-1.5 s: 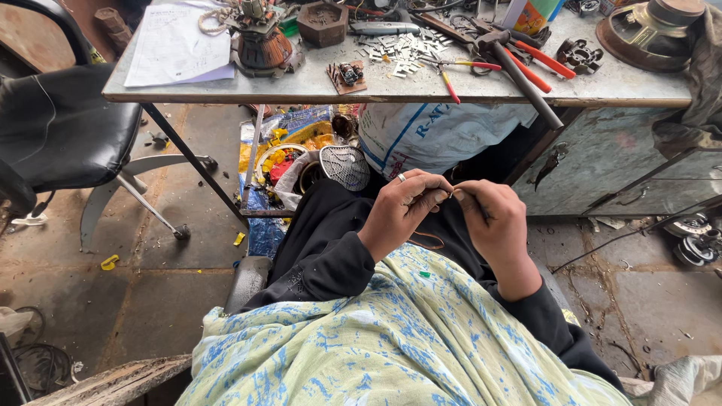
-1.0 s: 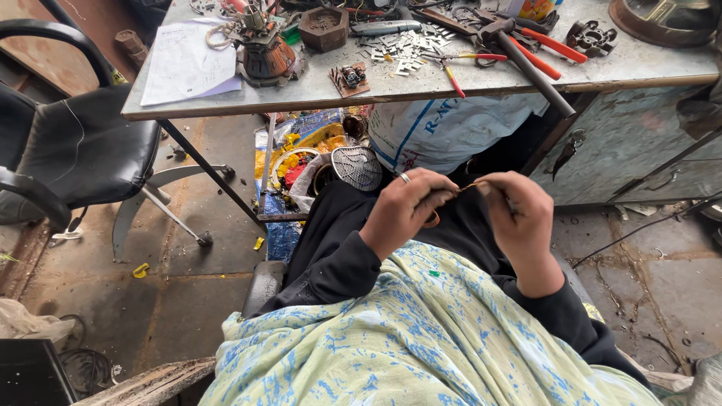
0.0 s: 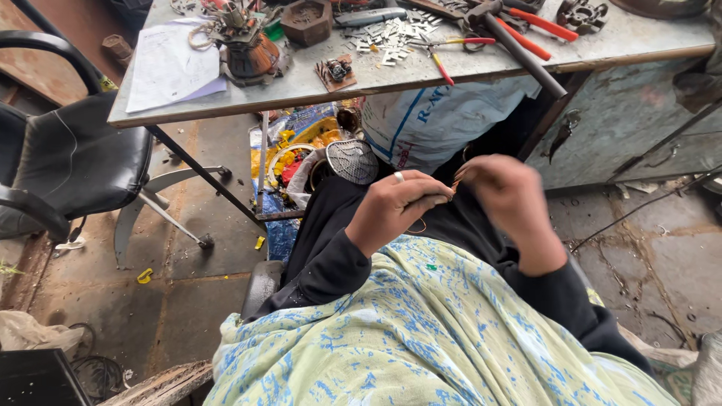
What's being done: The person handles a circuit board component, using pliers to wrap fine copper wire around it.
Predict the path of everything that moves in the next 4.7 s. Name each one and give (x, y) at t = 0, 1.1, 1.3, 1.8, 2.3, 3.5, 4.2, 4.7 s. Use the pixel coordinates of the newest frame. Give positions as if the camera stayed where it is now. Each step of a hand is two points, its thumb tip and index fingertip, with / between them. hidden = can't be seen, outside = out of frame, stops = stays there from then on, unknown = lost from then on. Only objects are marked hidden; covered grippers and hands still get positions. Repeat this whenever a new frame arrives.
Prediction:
fine copper wire: (458, 182) (430, 197) (459, 186) (418, 228) (411, 214) (422, 198) (445, 184) (439, 195)
small coil core component: (451, 194) (431, 185) (440, 191) (425, 195) (412, 196) hidden (437, 191) (438, 192)
left hand: (440, 201)/(445, 190) (425, 184)/(427, 174) (431, 195)/(435, 185) (419, 197)/(420, 186) (404, 190)/(408, 186) (414, 180)/(414, 174) (428, 197)/(431, 185) (431, 193)/(430, 185)
right hand: (477, 182)/(467, 169) (435, 227)/(434, 217) (479, 186)/(482, 183) (438, 204)/(434, 190) (426, 219)/(422, 204) (446, 233)/(432, 220) (446, 200)/(452, 171) (435, 203)/(436, 195)

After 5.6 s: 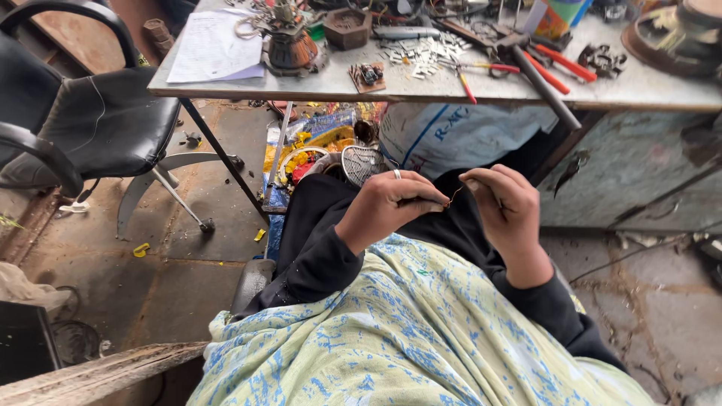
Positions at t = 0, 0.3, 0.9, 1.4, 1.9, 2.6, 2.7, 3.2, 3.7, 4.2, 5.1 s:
fine copper wire: (457, 192) (434, 195) (443, 196) (442, 192) (448, 198) (451, 200) (444, 197) (444, 191) (436, 192) (447, 191) (434, 201)
small coil core component: (448, 204) (428, 185) (426, 192) (422, 194) (423, 186) (444, 205) (441, 198) (441, 196) (434, 191) (438, 196) (430, 198)
left hand: (437, 209)/(444, 198) (420, 186)/(424, 176) (418, 192)/(422, 183) (412, 194)/(416, 185) (414, 190)/(418, 180) (434, 208)/(441, 198) (433, 201)/(436, 191) (431, 200)/(433, 191) (431, 199)/(432, 187) (429, 203)/(432, 195) (424, 203)/(420, 197)
right hand: (467, 184)/(464, 177) (445, 218)/(439, 210) (462, 208)/(452, 202) (466, 201)/(460, 194) (478, 222)/(467, 212) (458, 195)/(461, 188) (451, 197)/(450, 191) (452, 183)/(455, 179) (437, 196)/(440, 183) (458, 191)/(457, 184) (427, 207)/(430, 187)

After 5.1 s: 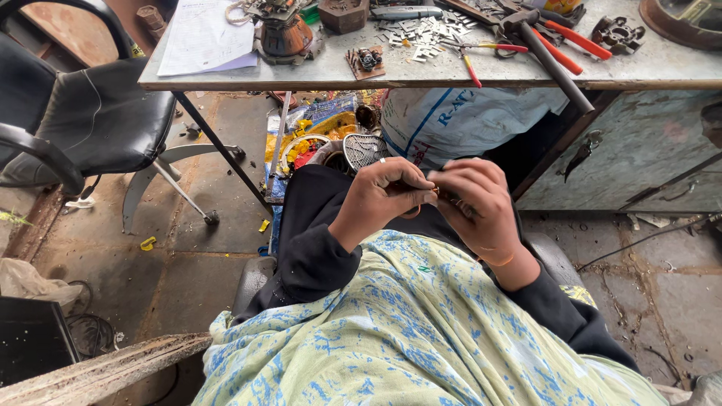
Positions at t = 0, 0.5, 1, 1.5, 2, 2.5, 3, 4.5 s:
fine copper wire: (440, 194) (446, 194) (441, 186) (440, 191) (444, 200) (440, 191) (462, 217) (416, 99)
small coil core component: (435, 191) (444, 199) (442, 196) (438, 194) (442, 204) (437, 195) (440, 197) (352, 146)
left hand: (429, 196)/(425, 190) (435, 208)/(432, 200) (433, 202)/(432, 194) (429, 199)/(428, 193) (432, 211)/(433, 204) (431, 201)/(430, 191) (433, 203)/(433, 194) (354, 149)/(348, 139)
right hand: (432, 200)/(435, 180) (452, 188)/(446, 179) (446, 188)/(442, 180) (441, 204)/(430, 193) (448, 206)/(441, 196) (444, 203)/(438, 183) (450, 201)/(447, 171) (487, 278)/(466, 266)

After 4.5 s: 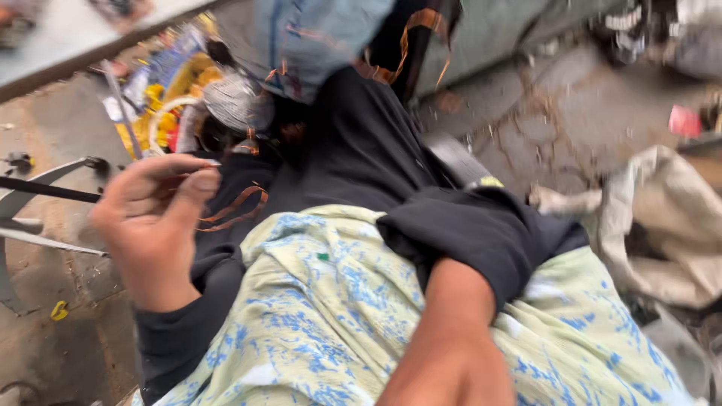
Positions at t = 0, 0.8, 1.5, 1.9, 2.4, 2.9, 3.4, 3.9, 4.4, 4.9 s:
fine copper wire: (276, 77) (198, 161) (164, 175) (326, 96) (204, 184) (188, 138) (226, 183) (274, 136) (346, 184) (360, 172)
small coil core component: (211, 168) (157, 99) (90, 134) (127, 157) (110, 167) (128, 155) (184, 144) (252, 146) (337, 184) (348, 188)
left hand: (215, 172)/(203, 160) (151, 115)/(147, 114) (92, 149)/(80, 149) (131, 182)/(131, 182) (116, 169)/(116, 167) (132, 154)/(111, 155) (180, 146)/(164, 139) (249, 150)/(238, 145) (327, 191)/(332, 177) (336, 191)/(339, 181)
right hand: (398, 345)/(376, 321) (329, 274)/(332, 264) (333, 274)/(317, 253) (355, 264)/(334, 245) (376, 169)/(353, 147) (357, 237)/(340, 224) (393, 122)/(395, 115) (465, 84)/(463, 48) (352, 175)/(344, 161) (380, 154)/(369, 145)

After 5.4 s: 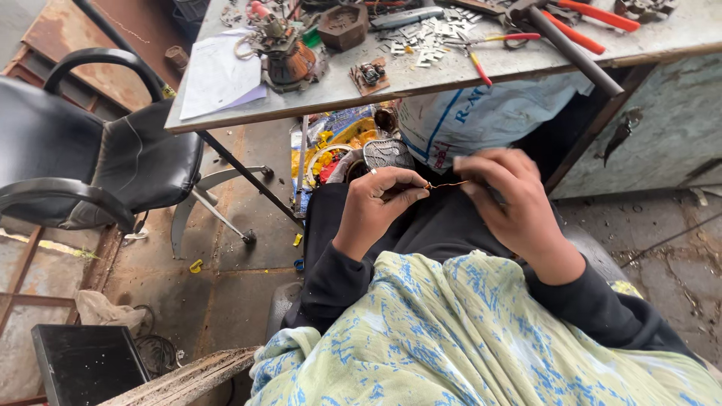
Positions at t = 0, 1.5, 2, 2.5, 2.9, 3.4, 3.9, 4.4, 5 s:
fine copper wire: (451, 184) (457, 201) (455, 201) (412, 245) (419, 249) (452, 203) (454, 199) (457, 198) (428, 219)
small coil core component: (429, 188) (448, 215) (442, 211) (434, 197) (437, 199) (449, 214) (449, 215) (448, 213) (435, 194)
left hand: (422, 193)/(421, 183) (438, 219)/(441, 211) (432, 212)/(438, 205) (425, 199)/(428, 190) (429, 202)/(430, 191) (441, 221)/(441, 209) (440, 223)/(441, 213) (436, 217)/(442, 210) (426, 197)/(430, 190)
right hand: (466, 185)/(460, 164) (474, 187)/(460, 176) (468, 179)/(462, 171) (437, 213)/(437, 180) (436, 214)/(437, 188) (461, 194)/(459, 187) (468, 187)/(465, 180) (467, 184)/(465, 180) (442, 209)/(439, 196)

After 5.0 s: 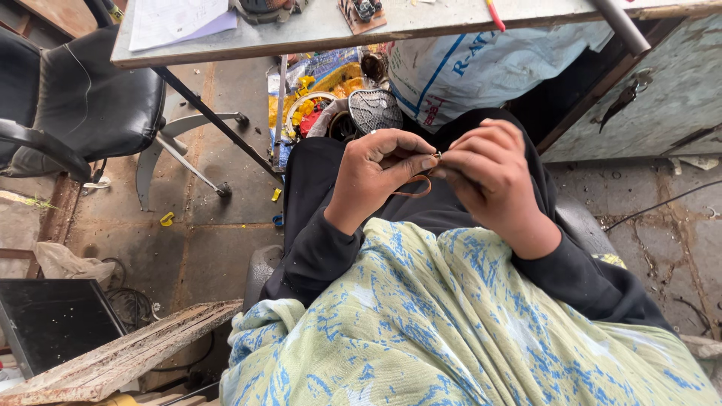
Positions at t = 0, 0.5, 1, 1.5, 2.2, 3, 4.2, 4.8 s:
fine copper wire: (426, 184) (423, 175) (443, 156) (418, 188) (419, 189) (448, 157) (438, 159) (389, 142)
small coil core component: (437, 156) (438, 158) (442, 171) (435, 160) (439, 164) (429, 166) (509, 109) (488, 13)
left hand: (426, 159)/(431, 151) (430, 162)/(431, 154) (433, 175)/(435, 163) (423, 161)/(427, 152) (426, 167)/(428, 158) (417, 172)/(420, 159) (373, 119)/(376, 119) (320, 110)/(318, 112)
right hand: (442, 173)/(440, 159) (449, 186)/(441, 175) (448, 150)/(449, 139) (453, 165)/(453, 156) (453, 175)/(439, 158) (480, 149)/(474, 148) (511, 112)/(519, 103) (482, 23)/outside

